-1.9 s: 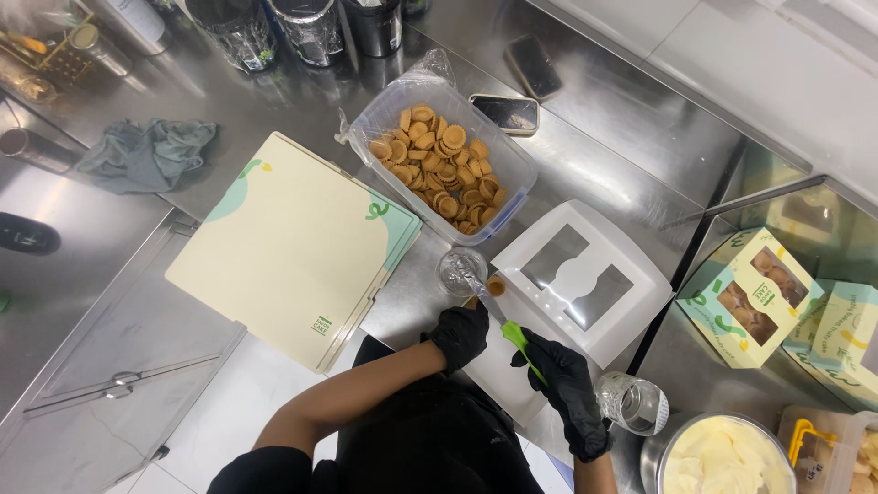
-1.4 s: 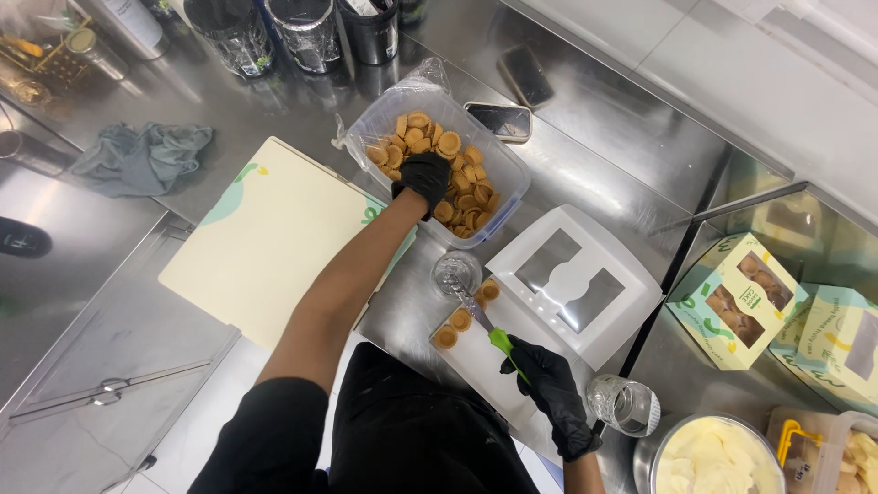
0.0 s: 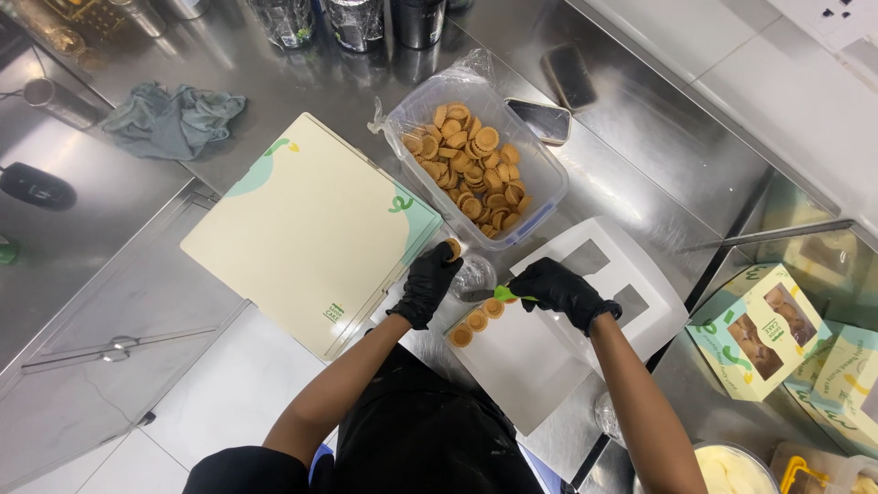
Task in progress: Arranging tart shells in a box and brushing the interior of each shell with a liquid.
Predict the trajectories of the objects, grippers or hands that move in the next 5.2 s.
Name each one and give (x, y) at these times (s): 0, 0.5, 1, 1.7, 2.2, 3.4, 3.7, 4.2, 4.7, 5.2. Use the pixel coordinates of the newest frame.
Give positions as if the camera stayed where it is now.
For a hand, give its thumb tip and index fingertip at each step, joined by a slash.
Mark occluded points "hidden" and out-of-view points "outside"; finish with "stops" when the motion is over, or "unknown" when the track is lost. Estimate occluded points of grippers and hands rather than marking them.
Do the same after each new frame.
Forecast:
green-handled metal spatula: (499, 294) (478, 319) (502, 334) (488, 335) (484, 336) (464, 358) (465, 360) (470, 338) (509, 350) (512, 349)
small round tart shell: (453, 248) (467, 248) (446, 226) (458, 268) (454, 263) (510, 303) (520, 311) stops
left hand: (459, 261)/(453, 250) (465, 261)/(459, 241) (446, 239)/(438, 236) (449, 274)/(454, 269) (452, 275)/(450, 271) (512, 314)/(507, 314) (500, 324)/(515, 306) (548, 346)/(538, 331) (480, 201)/(480, 197) (472, 206)/(478, 193)
right hand: (512, 283)/(517, 290) (500, 332)/(489, 331) (522, 362)/(512, 347) (497, 374)/(500, 344) (490, 373)/(498, 346) (459, 368)/(466, 348) (462, 375)/(471, 347) (476, 369)/(477, 348) (533, 383)/(512, 366) (535, 381)/(515, 360)

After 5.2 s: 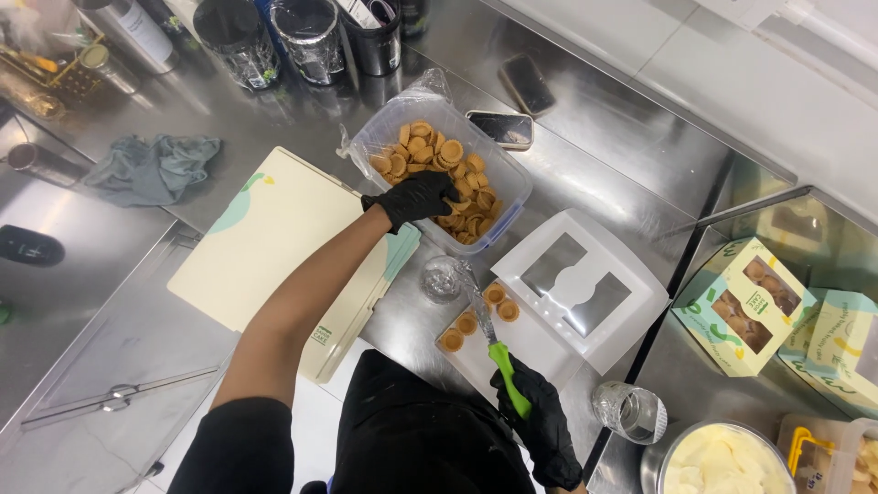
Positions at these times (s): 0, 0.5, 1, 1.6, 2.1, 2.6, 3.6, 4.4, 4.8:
green-handled metal spatula: (495, 347) (488, 336) (492, 318) (474, 323) (452, 333) (437, 342) (486, 339) (511, 321) (498, 329)
small round tart shell: hidden hidden (455, 226) (435, 255) (470, 295) (494, 321) stops
small round tart shell: hidden hidden hidden hidden hidden hidden hidden (478, 226) (465, 247)
left hand: (448, 214)/(453, 200) (470, 204)/(459, 198) (441, 227)/(455, 223) (421, 267)/(426, 260) (447, 330)/(456, 326) (487, 339)/(489, 328) (465, 201)/(463, 195) (458, 221)/(473, 220) (453, 254)/(456, 260)
right hand: (520, 376)/(500, 358) (513, 368)/(498, 348) (503, 362)/(506, 330) (481, 362)/(486, 329) (474, 368)/(466, 347) (456, 379)/(456, 356) (509, 365)/(493, 350) (521, 365)/(527, 332) (510, 374)/(513, 335)

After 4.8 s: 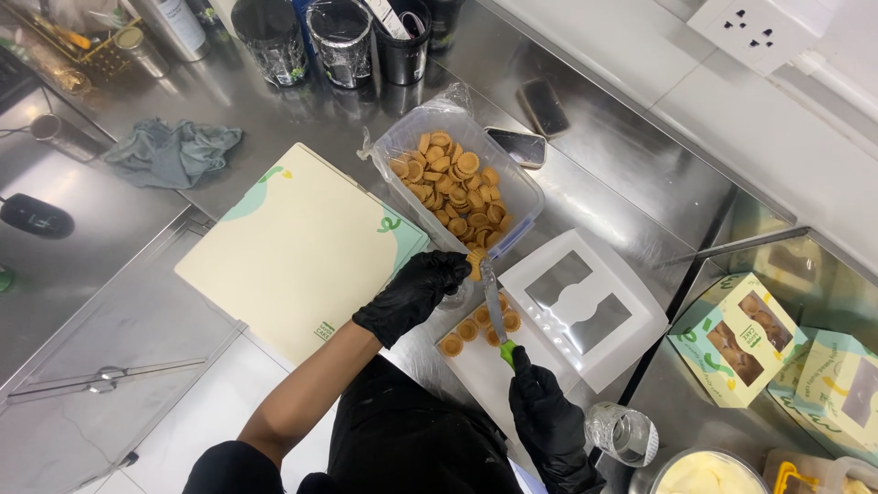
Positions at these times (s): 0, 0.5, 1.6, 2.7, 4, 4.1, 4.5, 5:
green-handled metal spatula: (505, 344) (512, 358) (575, 382) (503, 374) (467, 320) (469, 318) (469, 306) (471, 316)
small round tart shell: (476, 262) (465, 267) (478, 347) stops
left hand: (465, 267)/(467, 274) (447, 277)/(456, 280) (469, 359)/(468, 357) (488, 208)/(494, 200) (435, 290)/(433, 276) stops
right hand: (515, 390)/(519, 350) (530, 397)/(528, 367) (592, 408)/(568, 389) (525, 403)/(516, 382) (472, 336)/(472, 328) (476, 337)/(475, 332) (478, 315)/(471, 323) (480, 329)/(477, 326)

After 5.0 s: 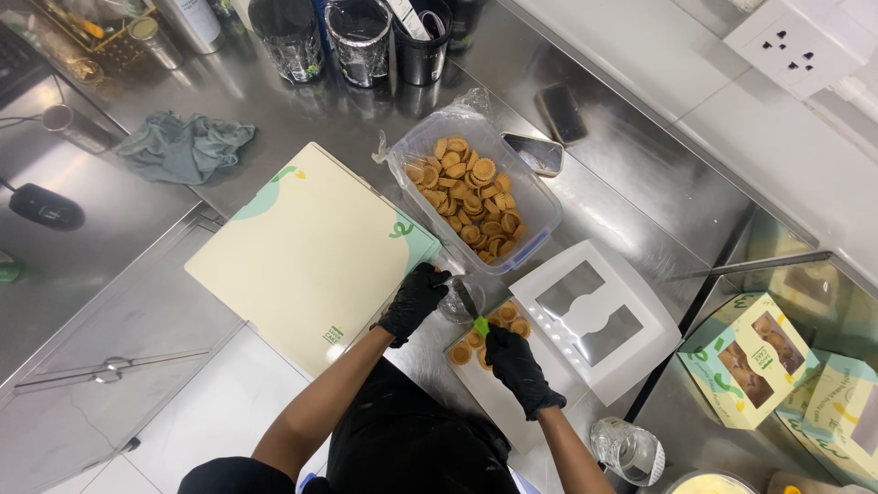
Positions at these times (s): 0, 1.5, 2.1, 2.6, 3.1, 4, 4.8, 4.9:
green-handled metal spatula: (479, 321) (486, 304) (483, 305) (498, 311) (514, 358) (494, 356) (521, 365) (519, 365)
small round tart shell: hidden hidden hidden hidden (440, 285) (457, 310) (475, 369) (476, 375)
left hand: (447, 288)/(448, 276) (445, 285)/(443, 271) (445, 282)/(445, 268) (445, 282)/(444, 269) (430, 289)/(434, 261) (440, 314)/(448, 299) (480, 381)/(482, 375) (480, 368)/(483, 363)
right hand: (488, 335)/(485, 332) (504, 310)/(495, 301) (501, 311)/(492, 301) (521, 322)/(508, 311) (536, 379)/(529, 360) (503, 388)/(505, 358) (545, 391)/(535, 370) (543, 392)/(532, 371)

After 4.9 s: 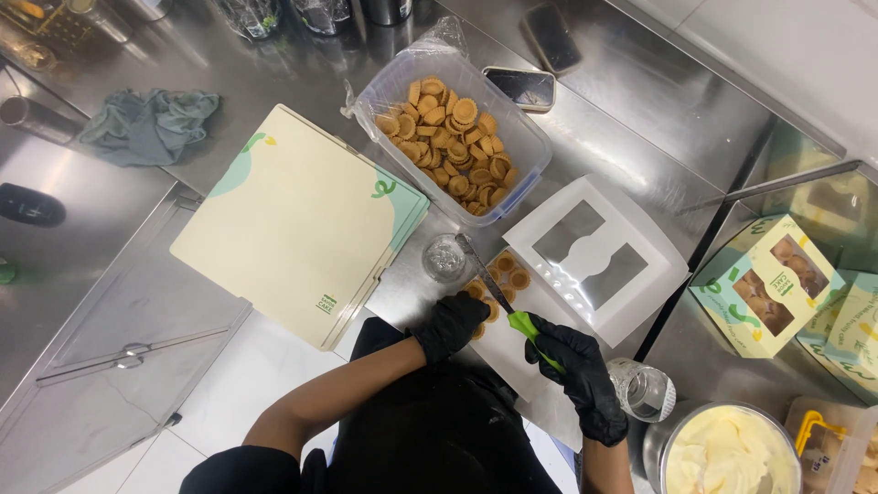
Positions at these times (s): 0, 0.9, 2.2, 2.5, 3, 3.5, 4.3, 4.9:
green-handled metal spatula: (514, 316) (527, 326) (514, 301) (525, 301) (570, 322) (638, 350) (604, 348) (501, 313)
small round tart shell: hidden hidden (469, 223) (468, 231) (504, 272) (542, 288) stops
left hand: (481, 322)/(483, 317) (471, 182)/(467, 183) (461, 241)/(466, 208) (464, 247)/(471, 218) (486, 289)/(495, 268) (530, 304)/(529, 303) (503, 240)/(506, 242) (492, 149)/(494, 138)
right hand: (540, 340)/(528, 321) (553, 344)/(536, 343) (526, 351)/(525, 310) (540, 348)/(538, 306) (587, 359)/(580, 330) (650, 387)/(627, 370) (622, 376)/(596, 364) (516, 338)/(515, 315)

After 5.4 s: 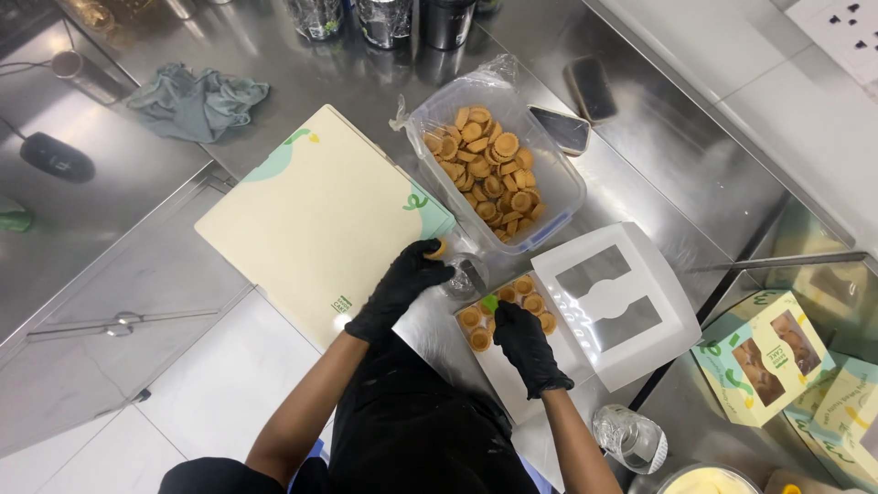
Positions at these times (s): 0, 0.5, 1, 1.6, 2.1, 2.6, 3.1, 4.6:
green-handled metal spatula: (487, 299) (479, 297) (486, 288) (489, 294) (492, 298) (487, 298) (490, 302) (506, 349)
small round tart shell: (436, 250) (438, 261) (443, 253) (456, 258) (469, 254) (470, 252) (473, 251) (459, 284)
left hand: (447, 270)/(443, 249) (444, 274)/(436, 259) (445, 265)/(442, 250) (457, 265)/(456, 259) (475, 268)/(470, 256) (474, 266)/(468, 256) (477, 266)/(471, 258) (447, 294)/(450, 286)
right hand: (496, 313)/(494, 312) (493, 313)/(489, 303) (499, 296)/(495, 285) (511, 304)/(502, 297) (517, 317)/(502, 295) (508, 312)/(494, 292) (509, 317)/(502, 299) (521, 387)/(521, 356)

